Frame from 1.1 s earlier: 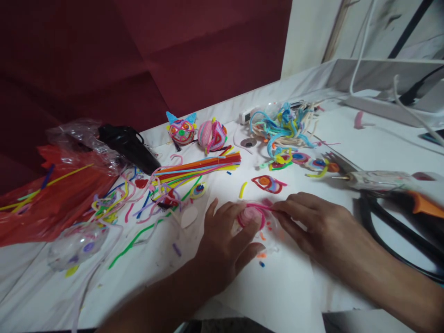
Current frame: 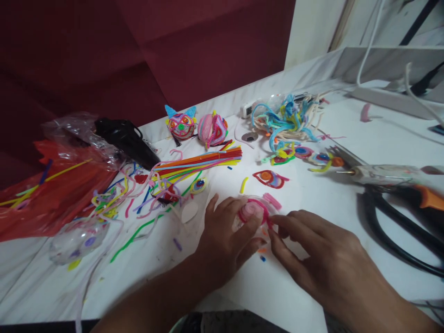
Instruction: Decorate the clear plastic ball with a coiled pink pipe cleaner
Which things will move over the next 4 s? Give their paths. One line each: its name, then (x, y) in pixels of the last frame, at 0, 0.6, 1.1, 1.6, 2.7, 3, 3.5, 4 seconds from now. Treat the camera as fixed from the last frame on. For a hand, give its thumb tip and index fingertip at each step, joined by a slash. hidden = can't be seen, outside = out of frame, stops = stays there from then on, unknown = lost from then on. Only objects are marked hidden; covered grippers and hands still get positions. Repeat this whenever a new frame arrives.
left hand: (260, 237)/(261, 218) (262, 239)/(260, 217) (262, 240)/(260, 218) (261, 240)/(260, 218) (264, 249)/(259, 220) (264, 252)/(258, 224) (263, 260)/(262, 232) (265, 262)/(259, 232)
right hand: (276, 232)/(270, 229) (276, 228)/(269, 224) (274, 219)/(276, 226) (266, 218)/(267, 220) (269, 213)/(270, 218) (272, 213)/(271, 220) (271, 211)/(274, 222) (274, 211)/(275, 221)

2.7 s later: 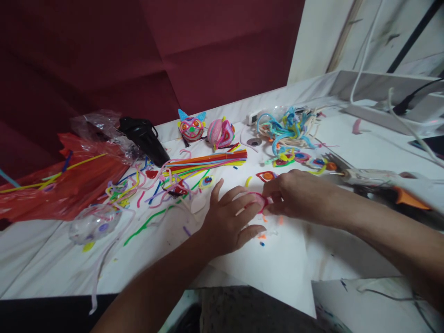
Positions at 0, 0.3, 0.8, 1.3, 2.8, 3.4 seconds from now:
left hand: (267, 230)/(263, 207) (266, 234)/(262, 211) (265, 241)/(265, 218) (267, 243)/(262, 218) (254, 236)/(240, 182) (265, 238)/(254, 195)
right hand: (271, 204)/(271, 208) (274, 204)/(272, 209) (273, 202)/(275, 211) (275, 202)/(276, 211) (265, 199)/(262, 208) (272, 203)/(264, 207)

